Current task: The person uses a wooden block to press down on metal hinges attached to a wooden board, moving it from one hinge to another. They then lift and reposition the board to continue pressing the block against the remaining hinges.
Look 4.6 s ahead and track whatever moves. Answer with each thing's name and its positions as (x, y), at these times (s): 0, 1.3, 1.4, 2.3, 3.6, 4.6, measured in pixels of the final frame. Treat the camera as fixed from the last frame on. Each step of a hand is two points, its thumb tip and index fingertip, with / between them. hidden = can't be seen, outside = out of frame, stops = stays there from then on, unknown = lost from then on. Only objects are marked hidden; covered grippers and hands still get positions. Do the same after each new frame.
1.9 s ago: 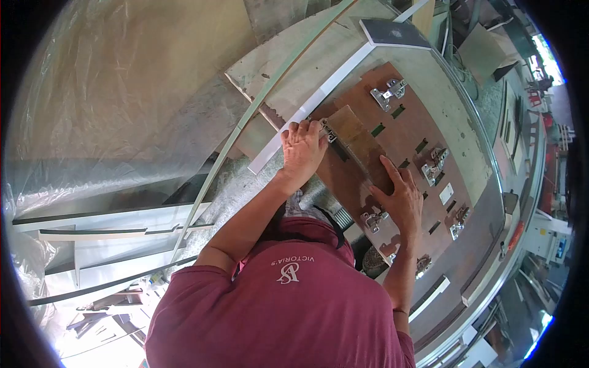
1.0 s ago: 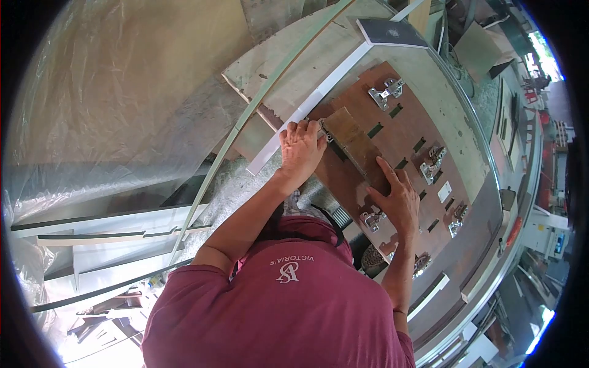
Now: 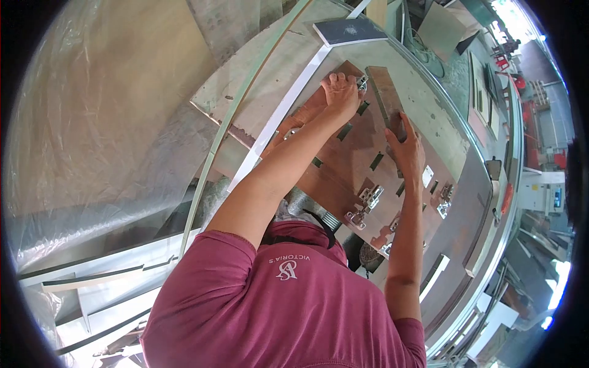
brown rectangular wooden block: (390, 110) (381, 110) (389, 111) (429, 164) (434, 167) (461, 217)
left hand: (360, 93)/(350, 83) (356, 92)/(350, 85) (357, 92)/(351, 85) (417, 154)/(407, 136) (414, 158)/(408, 143) (447, 209)/(442, 194)
right hand: (386, 132)/(404, 114) (377, 134)/(395, 117) (385, 136)/(403, 120) (420, 184)/(436, 174) (423, 188)/(439, 178) (450, 233)/(463, 227)

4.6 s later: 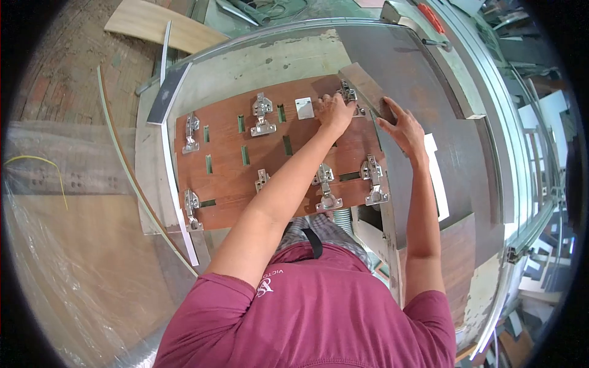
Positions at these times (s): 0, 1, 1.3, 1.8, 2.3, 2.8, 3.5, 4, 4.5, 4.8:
brown rectangular wooden block: (371, 96) (386, 100) (408, 146) (395, 164) (388, 167) (387, 162) (348, 174) stops
left hand: (356, 104)/(340, 100) (355, 107)/(339, 106) (382, 182)/(376, 159) (378, 213)/(383, 192) (376, 212)/(380, 192) (356, 213)/(356, 192) (330, 195)/(321, 182) stops
right hand: (378, 122)/(388, 99) (390, 127)/(401, 106) (410, 182)/(425, 159) (397, 203)/(413, 177) (395, 201)/(407, 172) (392, 202)/(407, 172) (368, 207)/(372, 175) stops

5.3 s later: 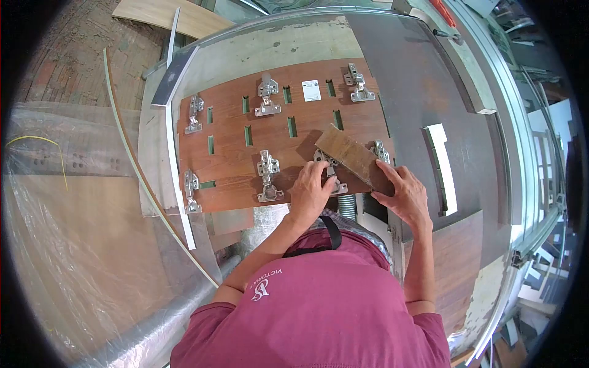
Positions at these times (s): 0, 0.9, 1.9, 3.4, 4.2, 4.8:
brown rectangular wooden block: (355, 160) (355, 161) (295, 159) (297, 163) (267, 156) (195, 178)
left hand: (334, 178)/(325, 165) (334, 178)/(325, 165) (273, 178)/(257, 168) (271, 178)/(256, 169) (244, 182)/(227, 172) (189, 192)/(181, 191)
right hand: (376, 196)/(380, 162) (374, 198)/(380, 164) (330, 188)/(318, 150) (334, 189)/(317, 155) (302, 187)/(283, 149) (224, 195)/(205, 167)

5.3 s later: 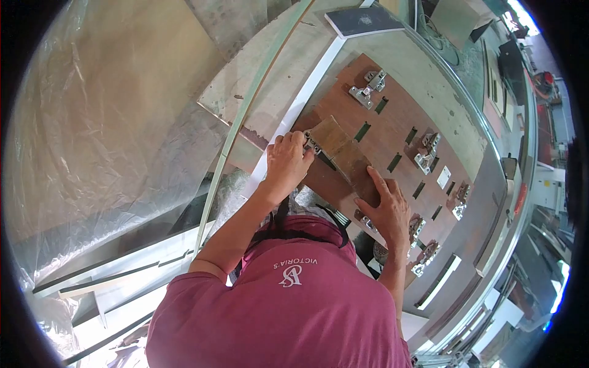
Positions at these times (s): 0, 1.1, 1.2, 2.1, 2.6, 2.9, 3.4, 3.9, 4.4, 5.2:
brown rectangular wooden block: (347, 159) (425, 117) (419, 111) (406, 111) (469, 166) (457, 170) (453, 171) (449, 172) (458, 188) (476, 237)
left hand: (311, 151)/(301, 143) (377, 95)/(367, 77) (379, 91)/(369, 76) (375, 89)/(369, 80) (403, 102)/(396, 83) (432, 157)/(425, 140) (433, 158)/(428, 141) (433, 157)/(428, 141) (433, 160)/(428, 141) (464, 214)/(463, 198)
right hand: (359, 202)/(371, 169) (416, 152)/(437, 133) (414, 142)/(434, 122) (400, 139)/(419, 120) (452, 191)/(471, 183) (444, 196)/(463, 186) unknown

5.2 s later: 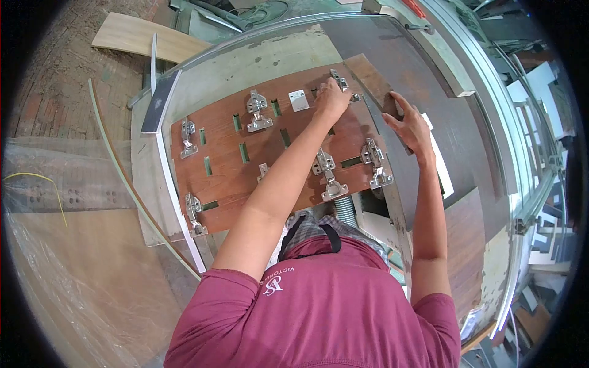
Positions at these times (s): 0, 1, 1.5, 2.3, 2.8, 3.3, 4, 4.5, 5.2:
brown rectangular wooden block: (377, 89) (378, 86) (410, 147) (391, 155) (390, 153) (388, 151) (351, 165) (351, 164) (306, 169)
left hand: (350, 92)/(334, 85) (342, 90)/(329, 86) (388, 187)/(387, 163) (385, 202)/(387, 179) (385, 202)/(387, 180) (376, 204)/(377, 181) (332, 185)/(328, 168) (331, 183)/(327, 168) (271, 196)/(259, 187)
right hand: (385, 116)/(394, 94) (388, 110)/(393, 87) (412, 180)/(424, 161) (402, 189)/(410, 164) (400, 187)/(408, 162) (399, 188)/(407, 162) (378, 197)/(374, 165) (377, 197)/(373, 166) (344, 198)/(332, 165)

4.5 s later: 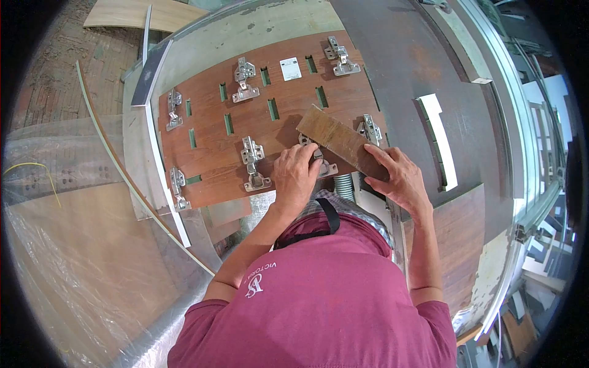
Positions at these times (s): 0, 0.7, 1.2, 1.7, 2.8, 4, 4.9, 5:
brown rectangular wooden block: (342, 143) (289, 145) (276, 155) (236, 161) (184, 182) (258, 156) (267, 167) (268, 166)
left hand: (319, 163)/(314, 145) (252, 173)/(241, 163) (253, 171)/(243, 162) (196, 176)/(187, 170) (180, 189)/(176, 189) (255, 173)/(246, 162) unknown
right hand: (370, 182)/(368, 147) (329, 181)/(318, 144) (313, 188)/(300, 152) (272, 196)/(255, 159) (209, 200)/(194, 172) (277, 208)/(287, 172) stops

